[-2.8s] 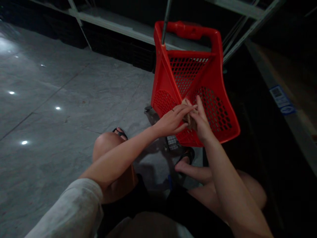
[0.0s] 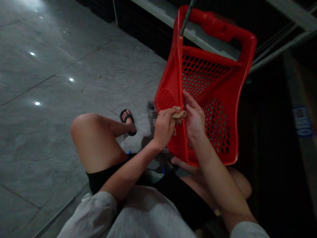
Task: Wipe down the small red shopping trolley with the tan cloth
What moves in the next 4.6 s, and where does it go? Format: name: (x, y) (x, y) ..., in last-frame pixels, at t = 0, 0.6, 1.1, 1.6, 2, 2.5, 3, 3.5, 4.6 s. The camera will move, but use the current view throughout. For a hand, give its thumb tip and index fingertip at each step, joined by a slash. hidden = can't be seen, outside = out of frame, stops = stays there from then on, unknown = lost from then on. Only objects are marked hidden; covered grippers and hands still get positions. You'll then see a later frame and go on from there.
small red shopping trolley: (204, 91) (207, 98) (207, 99) (206, 94) (208, 95) (210, 102) (210, 107) (210, 113) (200, 112)
tan cloth: (177, 116) (179, 117) (174, 118) (176, 107) (175, 108) (160, 104) (161, 101) (193, 129) (204, 169)
left hand: (173, 121)/(180, 117) (174, 123)/(181, 118) (169, 121)/(173, 116) (172, 112)/(175, 107) (172, 109)/(175, 105) (158, 102)/(159, 99) (160, 101)/(163, 98) (184, 138)/(194, 132) (181, 149)/(167, 150)
right hand: (185, 105)/(183, 91) (193, 113)/(185, 102) (189, 117)/(187, 104) (183, 106)/(186, 88) (182, 108)/(185, 90) (182, 108)/(183, 90) (180, 108)/(180, 91) (194, 132)/(195, 117) (213, 158)/(207, 152)

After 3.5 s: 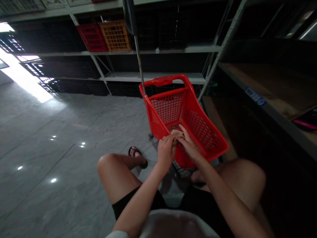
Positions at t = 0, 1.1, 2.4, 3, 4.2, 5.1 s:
small red shopping trolley: (178, 120) (172, 122) (168, 114) (172, 109) (178, 111) (177, 107)
tan cloth: (176, 135) (207, 164) (175, 138) (180, 126) (197, 111) (194, 111)
left hand: (174, 144)/(178, 136) (175, 153)/(169, 160) (163, 129)/(165, 130) (177, 142)/(176, 137) (168, 137)/(168, 137) (171, 123)/(172, 118)
right hand: (177, 136)/(175, 127) (206, 151)/(201, 149) (173, 136)/(174, 140) (176, 121)/(173, 120) (200, 109)/(198, 105) unknown

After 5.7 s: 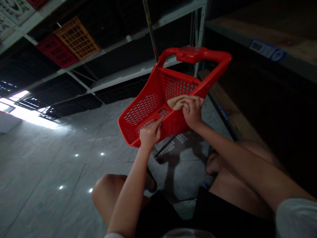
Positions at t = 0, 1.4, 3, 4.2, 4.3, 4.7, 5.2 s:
small red shopping trolley: (166, 102) (174, 104) (177, 99) (191, 100) (194, 99) (197, 95) (190, 102)
tan cloth: (181, 102) (237, 78) (196, 117) (234, 102) (225, 112) (200, 141) (231, 99)
left hand: (159, 126)/(162, 118) (164, 127)/(169, 119) (180, 121)/(180, 116) (185, 138)/(176, 145) (188, 138)/(180, 145) (188, 138)/(180, 145) (193, 145)/(184, 154)
right hand: (187, 105)/(184, 100) (226, 86)/(234, 75) (186, 125)/(183, 121) (218, 109)/(213, 107) unknown

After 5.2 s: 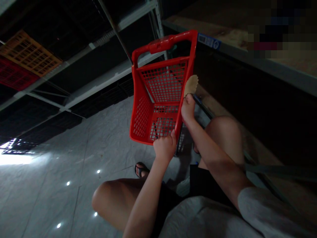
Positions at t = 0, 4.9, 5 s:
small red shopping trolley: (161, 96) (123, 122) (124, 122)
tan cloth: (191, 85) (169, 115) (158, 120)
left hand: (172, 132)/(168, 142) (132, 125)/(128, 133) (135, 122)/(132, 129)
right hand: (184, 98)/(183, 102) (158, 124)/(156, 115) (152, 129)/(151, 120)

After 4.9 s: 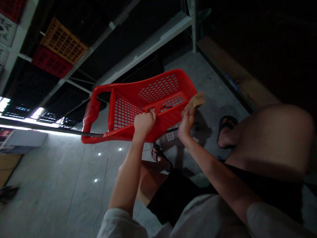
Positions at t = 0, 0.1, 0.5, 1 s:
tan cloth: (196, 102) (181, 107) (191, 110) (156, 136)
left hand: (154, 111)/(149, 119) (157, 109)/(152, 116) (148, 118)/(144, 125) (145, 122)/(146, 124)
right hand: (181, 111)/(179, 102) (174, 116)/(173, 107) (194, 93)/(190, 90) (151, 123)/(147, 120)

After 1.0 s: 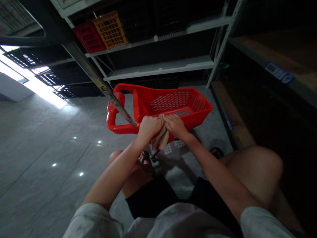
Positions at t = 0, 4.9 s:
small red shopping trolley: (161, 111) (169, 123)
tan cloth: (161, 136) (179, 113)
left hand: (160, 119)/(158, 122) (165, 128)/(162, 129)
right hand: (163, 123)/(159, 120) (184, 113)/(184, 114)

